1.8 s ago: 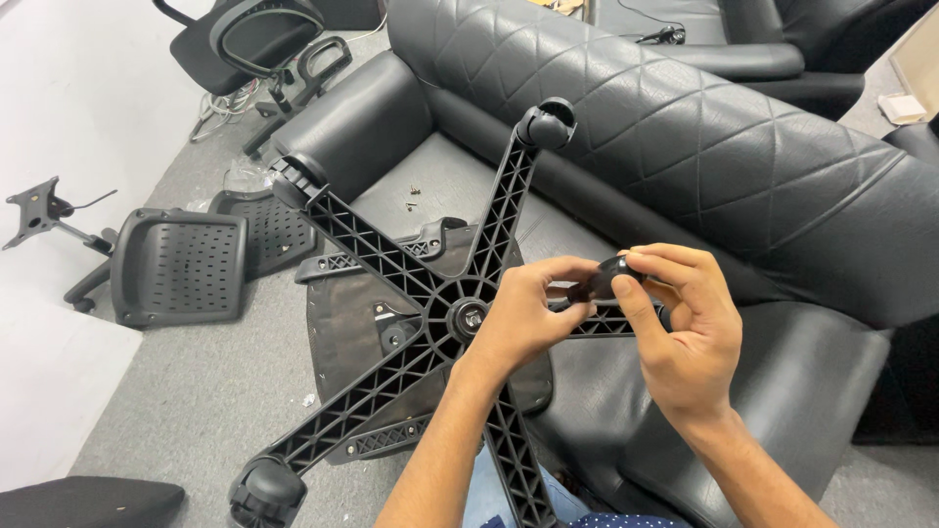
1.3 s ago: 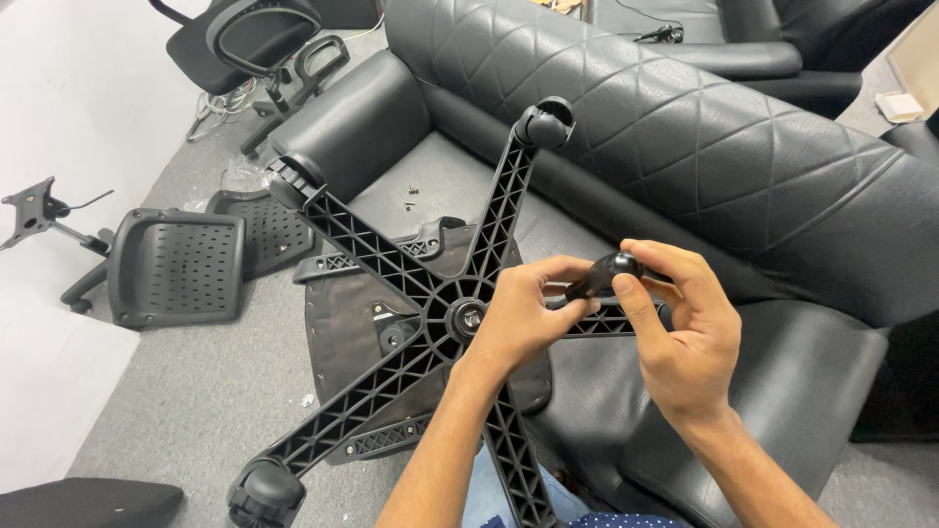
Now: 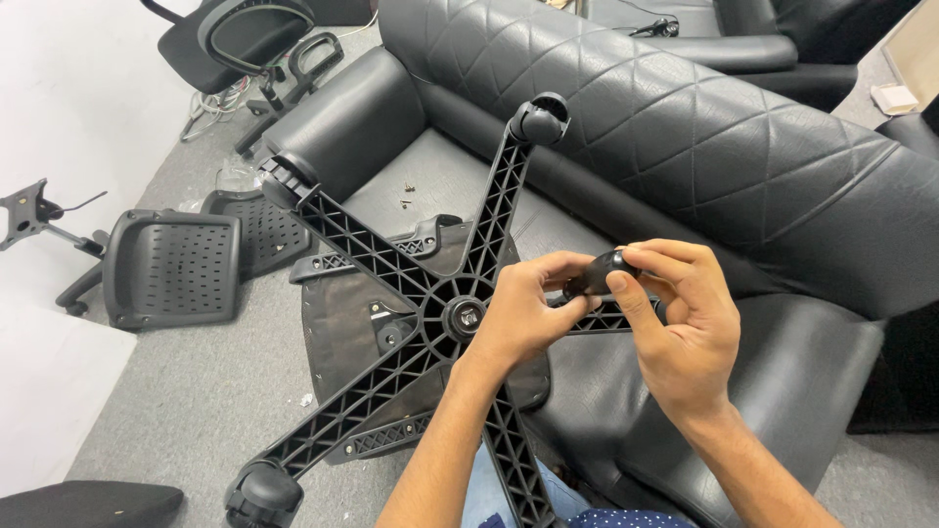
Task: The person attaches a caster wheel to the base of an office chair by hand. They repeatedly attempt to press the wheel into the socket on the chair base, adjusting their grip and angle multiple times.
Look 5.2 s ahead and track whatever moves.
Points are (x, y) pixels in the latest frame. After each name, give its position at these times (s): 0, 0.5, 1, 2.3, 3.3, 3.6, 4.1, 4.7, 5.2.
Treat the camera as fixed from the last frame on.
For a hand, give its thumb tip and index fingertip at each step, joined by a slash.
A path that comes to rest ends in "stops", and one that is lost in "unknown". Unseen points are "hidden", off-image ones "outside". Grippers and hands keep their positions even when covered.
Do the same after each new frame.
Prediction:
right hand: (617, 281)/(627, 255) (616, 279)/(626, 255) (620, 277)/(630, 251) (636, 277)/(643, 246) (636, 274)/(640, 245) (626, 273)/(641, 253) (640, 274)/(640, 251) (631, 279)/(638, 253) (621, 277)/(626, 256)

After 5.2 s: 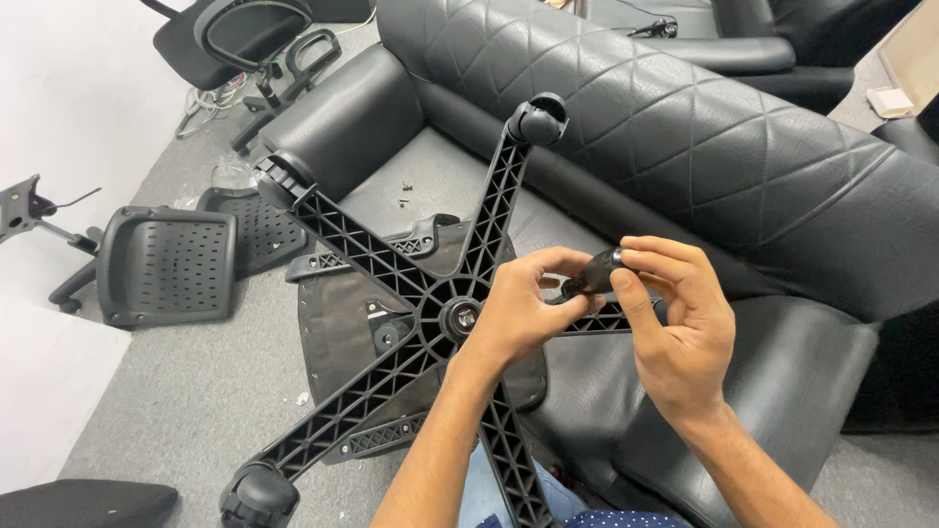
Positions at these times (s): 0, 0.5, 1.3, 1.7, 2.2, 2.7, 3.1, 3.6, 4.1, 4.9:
black-handled screwdriver: (599, 271) (604, 275) (605, 273) (608, 277) (604, 272) (604, 278) (608, 266) (559, 207) (510, 222) (508, 230)
left hand: (599, 300)/(597, 264) (599, 306)/(602, 266) (592, 306)/(599, 266) (595, 307)/(596, 271) (591, 301)/(596, 264) (590, 305)/(591, 273) (515, 292)/(511, 257) (474, 268)/(475, 258) stops
right hand: (620, 281)/(624, 259) (619, 279)/(636, 253) (618, 280)/(634, 253) (615, 285)/(635, 257) (630, 283)/(635, 250) (629, 289)/(634, 252) (618, 276)/(645, 234) (558, 223)/(590, 176) (505, 226)/(514, 193) (518, 235)/(509, 209)

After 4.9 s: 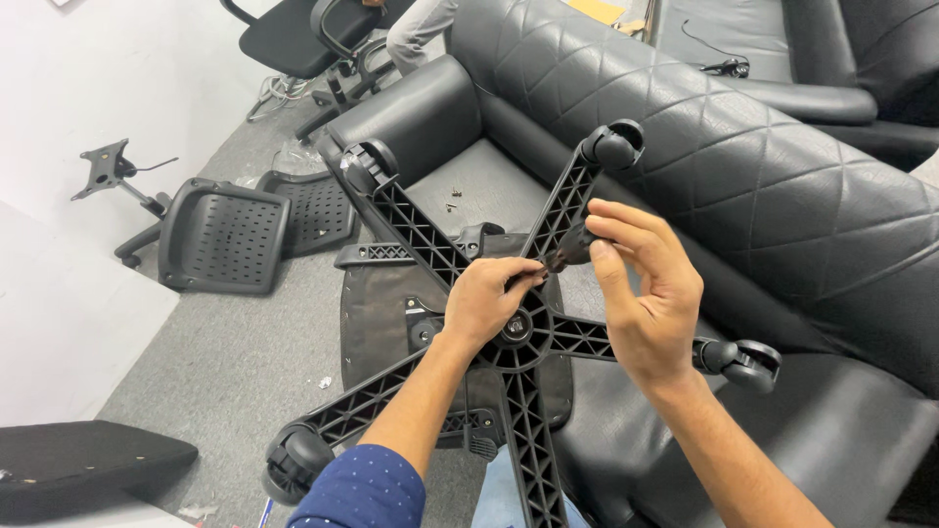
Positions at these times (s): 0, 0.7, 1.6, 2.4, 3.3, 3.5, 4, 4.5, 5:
right hand: (597, 245)/(592, 220) (609, 242)/(617, 211) (602, 234)/(611, 205) (605, 236)/(609, 206) (595, 242)/(601, 215) (588, 251)/(598, 221) (581, 258)/(601, 227) (586, 251)/(607, 223) (613, 245)/(618, 220)

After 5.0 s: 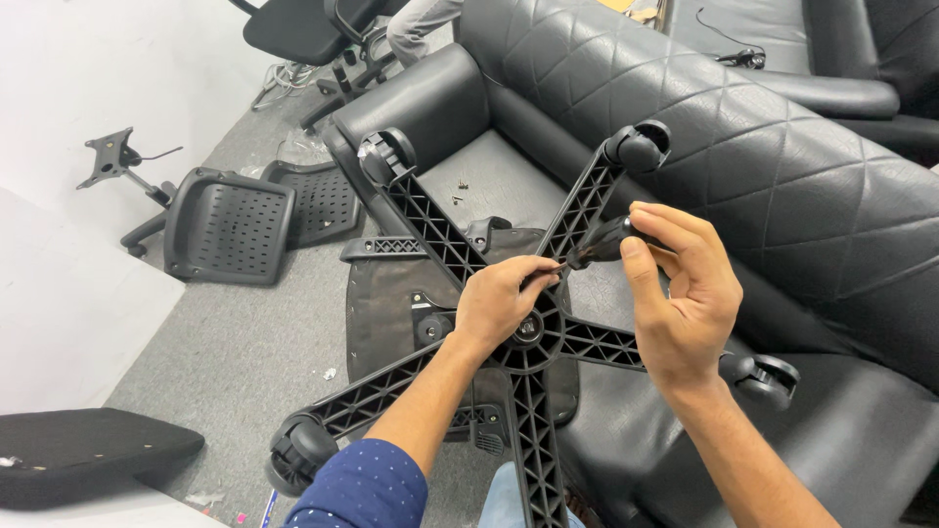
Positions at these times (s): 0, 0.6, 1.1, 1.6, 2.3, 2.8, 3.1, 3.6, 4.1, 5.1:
left hand: (555, 276)/(554, 261) (557, 283)/(556, 269) (558, 279)/(558, 263) (561, 280)/(560, 265) (561, 278)/(559, 263) (566, 282)/(561, 260) (588, 275)/(583, 229) (603, 267)/(602, 231) stops
right hand: (631, 242)/(636, 216) (608, 253)/(621, 233) (616, 243)/(637, 228) (609, 244)/(628, 225) (621, 243)/(629, 220) (628, 238)/(637, 218) (640, 240)/(640, 212) (634, 245)/(635, 224) (630, 245)/(641, 220) (638, 243)/(647, 217)

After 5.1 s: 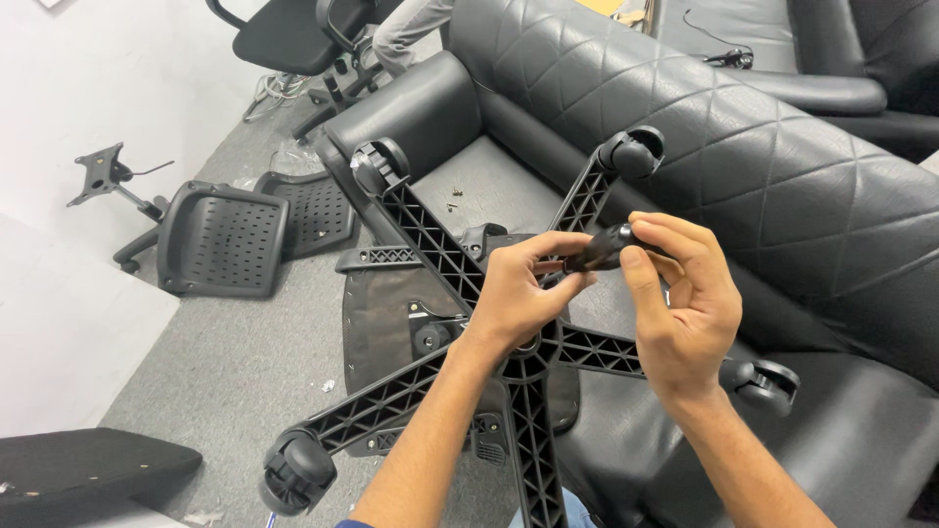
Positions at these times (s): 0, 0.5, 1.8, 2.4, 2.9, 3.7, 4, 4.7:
right hand: (631, 255)/(639, 229) (624, 252)/(621, 231) (633, 258)/(639, 235) (625, 260)/(647, 228) (639, 250)/(640, 224) (614, 247)/(636, 220) (618, 252)/(633, 220) (624, 248)/(634, 218)

